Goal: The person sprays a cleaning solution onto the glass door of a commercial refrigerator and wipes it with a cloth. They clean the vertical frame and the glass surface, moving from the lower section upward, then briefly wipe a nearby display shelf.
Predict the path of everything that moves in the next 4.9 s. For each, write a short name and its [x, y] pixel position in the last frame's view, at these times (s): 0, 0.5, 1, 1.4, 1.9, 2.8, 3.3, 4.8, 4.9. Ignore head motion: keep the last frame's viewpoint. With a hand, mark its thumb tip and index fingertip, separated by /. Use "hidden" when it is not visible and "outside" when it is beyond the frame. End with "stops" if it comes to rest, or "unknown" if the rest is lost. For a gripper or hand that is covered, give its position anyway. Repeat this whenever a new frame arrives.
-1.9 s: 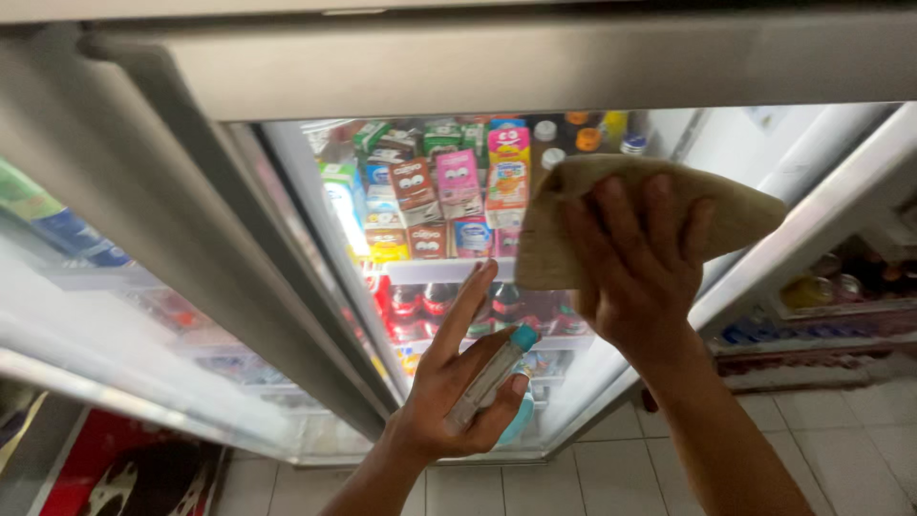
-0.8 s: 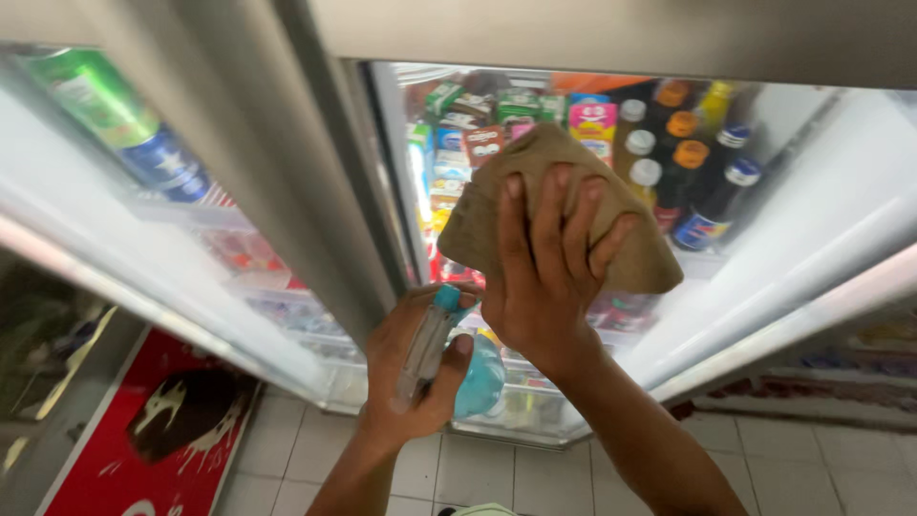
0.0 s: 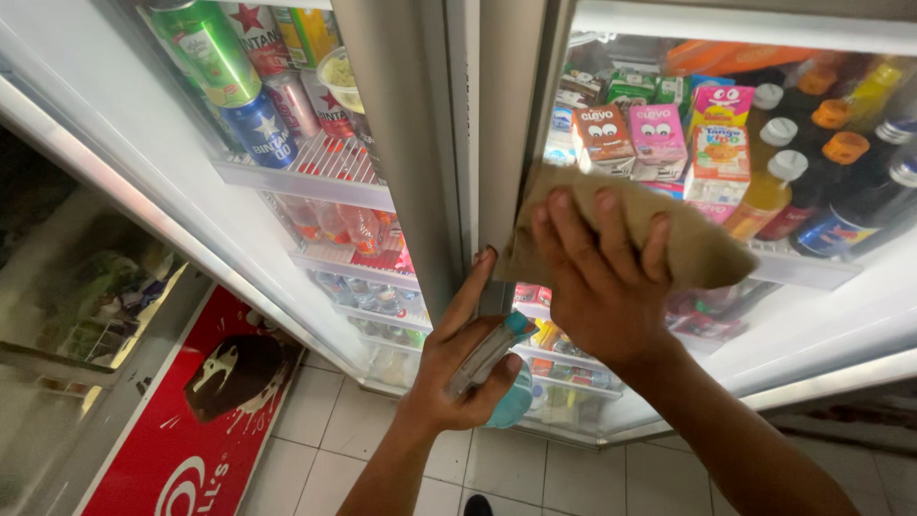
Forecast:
spray bottle with blue liquid: [500, 373] [505, 376] [635, 403] [720, 403] [622, 393] [463, 363] [469, 368] [694, 393] [707, 398]
olive-brown cleaning cloth: [625, 229] [642, 198] [789, 282] [851, 355] [740, 292] [538, 195] [563, 246] [828, 379] [836, 396]
left hand: [512, 354]/[518, 328] [515, 361]/[522, 334] [651, 396]/[659, 365] [734, 397]/[751, 374] [635, 384]/[646, 356] [469, 344]/[472, 325] [473, 348]/[475, 330] [714, 371]/[722, 355] [733, 378]/[739, 365]
right hand: [578, 263]/[553, 218] [589, 240]/[593, 182] [731, 300]/[739, 252] [798, 351]/[881, 332] [680, 306]/[745, 265] [525, 231]/[507, 195] [542, 269]/[522, 239] [797, 377]/[858, 366] [809, 403]/[872, 390]

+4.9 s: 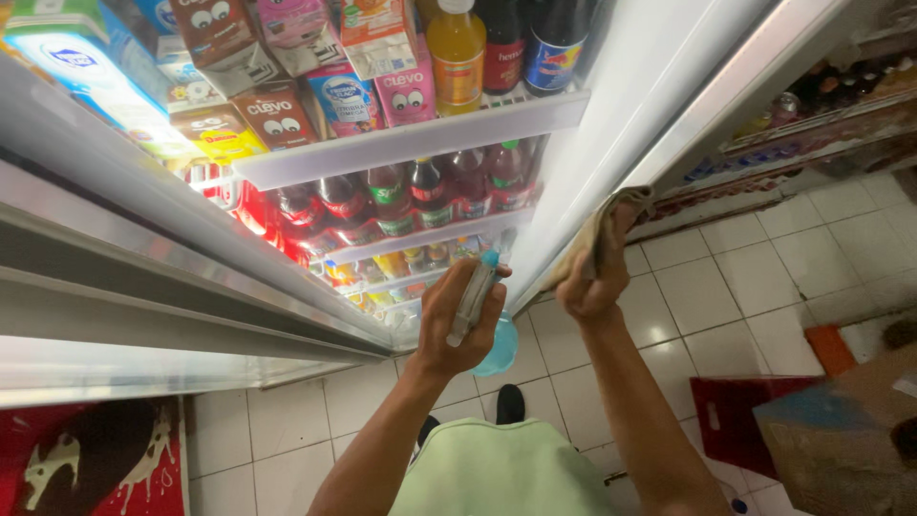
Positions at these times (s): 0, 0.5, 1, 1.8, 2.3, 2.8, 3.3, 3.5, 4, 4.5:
spray bottle with blue liquid: [484, 318] [461, 346] [310, 419] [306, 424] [328, 413] [370, 387] [467, 356] [484, 351] [532, 334] [460, 367]
olive-brown cleaning cloth: [602, 234] [579, 230] [259, 272] [299, 282] [384, 259] [384, 296] [561, 252] [534, 276] [602, 244] [510, 265]
left hand: [498, 283]/[498, 266] [476, 311]/[465, 305] [284, 413]/[273, 382] [292, 401]/[289, 377] [308, 391]/[314, 373] [355, 374]/[359, 358] [471, 338]/[471, 320] [488, 334]/[486, 317] [538, 322]/[532, 302] [459, 355]/[449, 335]
right hand: [587, 251]/[623, 214] [530, 243]/[605, 211] [253, 313]/[212, 275] [283, 315]/[255, 292] [381, 289]/[348, 272] [379, 307]/[345, 304] [520, 266]/[532, 239] [509, 287]/[514, 262] [564, 261]/[586, 231] [476, 295]/[483, 265]

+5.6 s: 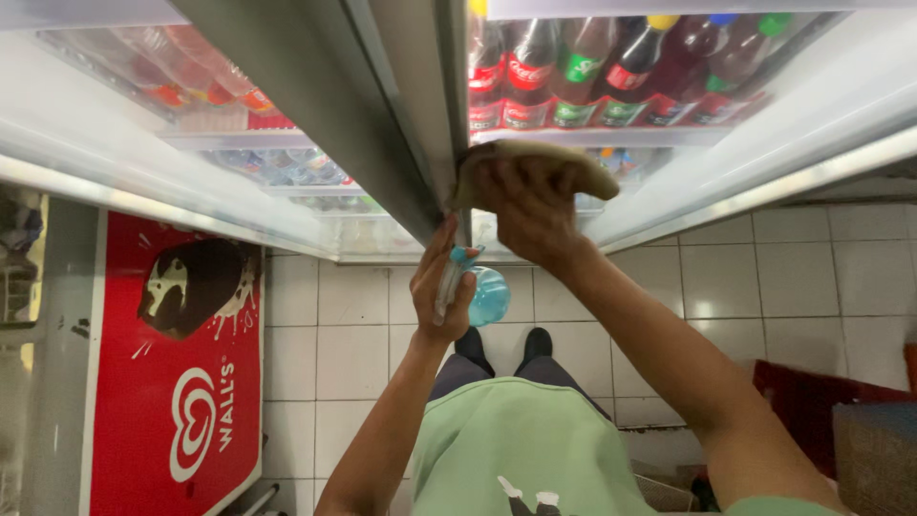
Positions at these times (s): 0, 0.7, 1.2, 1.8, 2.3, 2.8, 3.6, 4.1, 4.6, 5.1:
spray bottle with blue liquid: [473, 288] [619, 285] [611, 299] [491, 332] [481, 323] [529, 315] [633, 311] [549, 327] [552, 334] [613, 330]
olive-brown cleaning cloth: [530, 171] [756, 227] [741, 229] [525, 224] [537, 228] [564, 229] [750, 246] [620, 255] [613, 251] [720, 265]
left hand: [472, 270]/[471, 247] [646, 260]/[647, 251] [640, 274]/[631, 264] [478, 309]/[455, 279] [480, 297]/[454, 261] [528, 292]/[499, 253] [643, 294]/[653, 253] [553, 315]/[554, 273] [557, 319]/[566, 282] [628, 315]/[638, 299]
right hand: [508, 199]/[488, 167] [719, 237]/[752, 209] [689, 238]/[752, 221] [483, 266]/[476, 234] [537, 251]/[504, 237] [539, 245]/[506, 233] [714, 241]/[754, 232] [597, 262]/[603, 241] [597, 266]/[580, 250] [710, 273]/[723, 257]

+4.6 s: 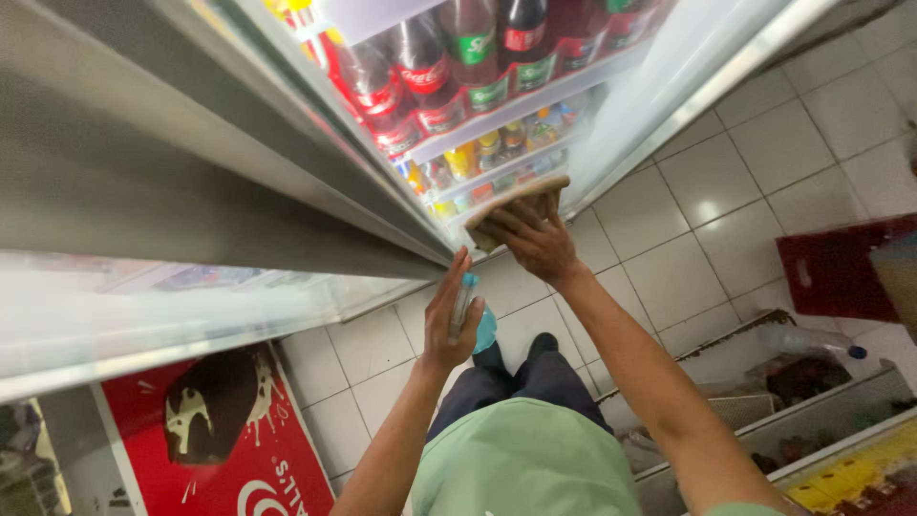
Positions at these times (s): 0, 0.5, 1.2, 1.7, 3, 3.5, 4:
spray bottle with blue liquid: [476, 315] [536, 285] [561, 271] [542, 272] [579, 263] [577, 277] [510, 326]
olive-brown cleaning cloth: [516, 208] [629, 174] [647, 168] [593, 199] [619, 183] [617, 208] [599, 220]
left hand: [476, 298]/[466, 259] [545, 264]/[547, 244] [579, 241]/[571, 233] [545, 253]/[542, 229] [589, 254]/[593, 233] [587, 271]/[595, 252] [515, 322]/[514, 298]
right hand: [510, 229]/[483, 221] [623, 186]/[630, 166] [639, 182]/[623, 168] [595, 205]/[580, 200] [595, 200]/[587, 190] [589, 222]/[604, 201] [571, 237]/[591, 207]

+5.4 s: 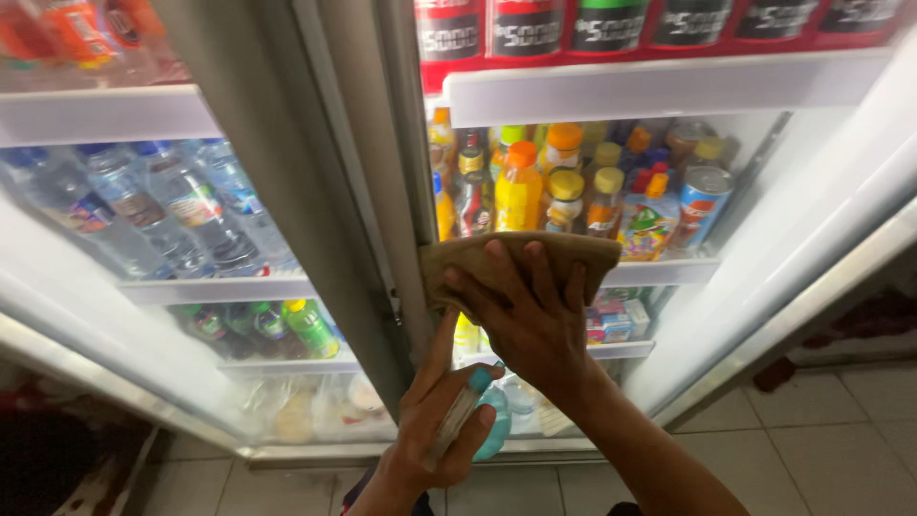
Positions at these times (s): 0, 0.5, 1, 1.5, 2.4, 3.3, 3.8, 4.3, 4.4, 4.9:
spray bottle with blue liquid: [479, 416] [622, 393] [626, 392] [492, 420] [458, 421] [562, 423] [432, 456] [438, 466] [449, 464] [542, 455]
olive-brown cleaning cloth: [519, 267] [774, 299] [743, 288] [587, 258] [490, 312] [689, 328] [496, 341] [500, 345] [500, 360] [675, 366]
left hand: [485, 401]/[486, 367] [644, 381]/[648, 356] [645, 380]/[650, 358] [493, 411]/[487, 379] [464, 407]/[468, 384] [576, 412]/[584, 395] [434, 445]/[436, 420] [450, 448]/[452, 426] [458, 448]/[461, 425] [557, 441]/[560, 422]
right hand: [486, 303]/[458, 276] [715, 310]/[742, 280] [706, 300]/[753, 264] [547, 283]/[549, 243] [467, 332]/[445, 315] [656, 342]/[700, 317] [471, 360]/[449, 341] [470, 366]/[454, 348] [466, 379]/[447, 362] [645, 367]/[665, 342]

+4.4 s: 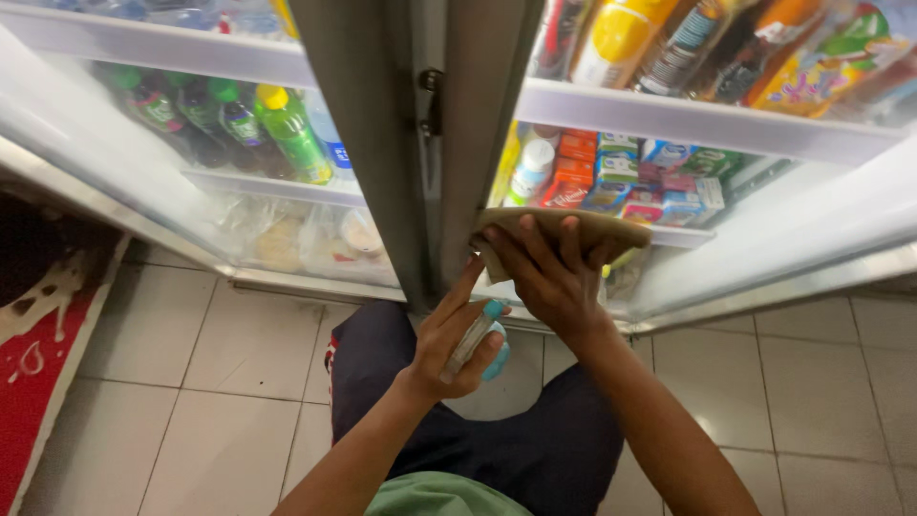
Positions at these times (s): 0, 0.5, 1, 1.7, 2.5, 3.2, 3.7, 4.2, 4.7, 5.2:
spray bottle with blue liquid: [484, 344] [589, 352] [494, 331] [613, 367] hidden hidden hidden hidden hidden hidden
olive-brown cleaning cloth: [556, 239] [759, 286] [574, 247] [709, 297] [579, 307] hidden hidden hidden hidden hidden
left hand: [498, 330]/[502, 305] [611, 342]/[616, 322] [499, 318]/[499, 294] [642, 350]/[651, 328] [369, 351]/[379, 274] unknown
right hand: [508, 253]/[492, 229] [719, 279]/[760, 256] [521, 266]/[522, 235] [721, 319]/[716, 317] [565, 336]/[570, 296] unknown

